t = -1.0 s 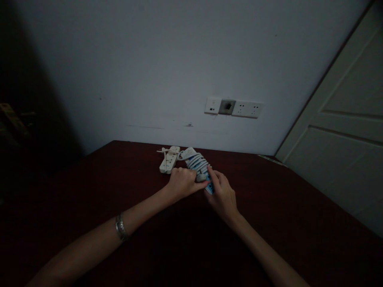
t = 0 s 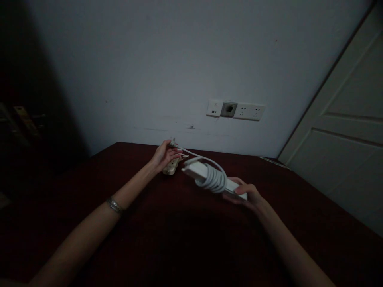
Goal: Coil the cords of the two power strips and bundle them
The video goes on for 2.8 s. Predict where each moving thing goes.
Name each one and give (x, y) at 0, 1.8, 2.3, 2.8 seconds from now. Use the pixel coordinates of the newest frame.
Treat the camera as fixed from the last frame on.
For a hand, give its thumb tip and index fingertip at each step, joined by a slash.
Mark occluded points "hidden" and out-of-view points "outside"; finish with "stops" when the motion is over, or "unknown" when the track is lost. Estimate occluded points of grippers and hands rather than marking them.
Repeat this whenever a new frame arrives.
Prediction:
white power strip with blue sockets: (215, 180) (253, 170) (259, 179) (247, 160)
right hand: (234, 192)/(218, 182) (270, 181)/(253, 173) (272, 185)/(259, 180) (262, 174)/(243, 160)

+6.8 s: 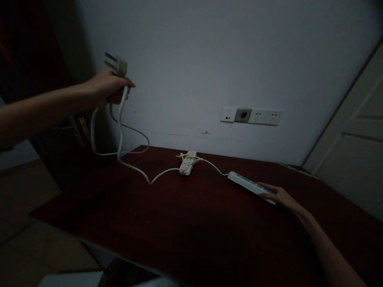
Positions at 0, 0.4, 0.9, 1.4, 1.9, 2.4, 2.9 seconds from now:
white power strip with blue sockets: (252, 187) (252, 187) (254, 189) (253, 192) (249, 190) (247, 190) (254, 200)
left hand: (141, 88)/(135, 97) (181, 128)/(173, 126) (194, 153)/(190, 153) (211, 145)/(204, 155) (144, 83)/(149, 86) (147, 77)/(147, 76) (231, 84)/(234, 104)
right hand: (260, 193)/(257, 183) (259, 195)/(256, 183) (257, 182)/(256, 174) (203, 190)/(196, 187) (252, 185)/(246, 180) (236, 190)/(233, 186) (215, 130)/(212, 125)

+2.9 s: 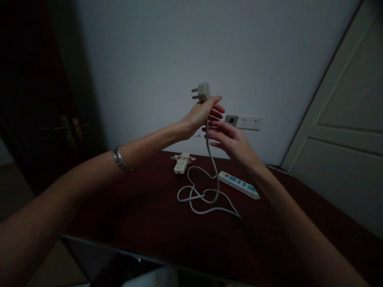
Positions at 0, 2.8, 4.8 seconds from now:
left hand: (220, 96)/(222, 111) (202, 181)/(196, 188) (222, 180)/(220, 183)

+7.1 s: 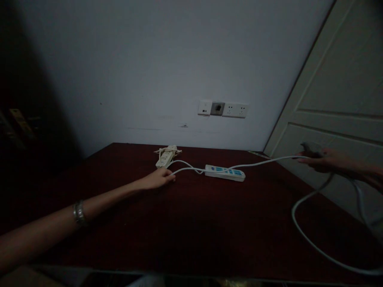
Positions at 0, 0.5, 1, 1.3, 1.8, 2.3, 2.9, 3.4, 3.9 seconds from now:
left hand: (176, 176)/(174, 182) (176, 193)/(175, 196) (182, 195)/(184, 201) (177, 196)/(181, 202) (163, 179)/(165, 182) (160, 182)/(165, 187) (165, 199)/(159, 198) (163, 195)/(162, 195) (132, 210)/(134, 209)

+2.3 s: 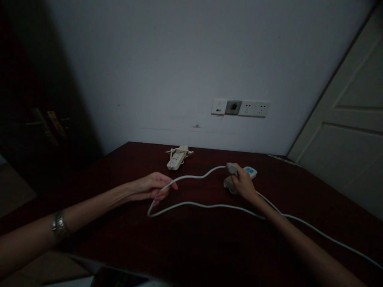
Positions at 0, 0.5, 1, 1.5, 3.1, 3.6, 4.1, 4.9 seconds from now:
white power strip with blue sockets: (247, 174) (240, 177) (240, 176) (240, 177) (241, 177) (244, 181) (261, 202) (251, 188)
left hand: (171, 184)/(176, 189) (176, 202)/(170, 200) (173, 197)/(173, 196) (144, 210)/(145, 209) (147, 166)/(153, 161) (158, 171)/(158, 171) (169, 200)/(183, 173) (153, 80)/(173, 89)
right hand: (233, 176)/(227, 169) (232, 176)/(230, 177) (233, 177)/(232, 182) (237, 176)/(240, 180) (241, 174)/(241, 178) (287, 135)/(272, 146) outside/(262, 46) (307, 141)/(299, 143)

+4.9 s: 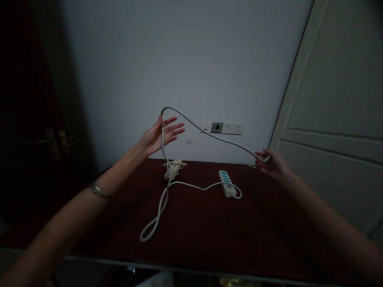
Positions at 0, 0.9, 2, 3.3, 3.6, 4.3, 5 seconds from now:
left hand: (163, 116)/(175, 121) (184, 42)/(188, 33) (207, 123)/(216, 121) (204, 194)/(204, 201) (194, 200)/(189, 202) (188, 191)/(192, 190) (221, 225)/(229, 234)
right hand: (263, 152)/(257, 154) (209, 185)/(197, 200) (228, 95)/(227, 101) unknown

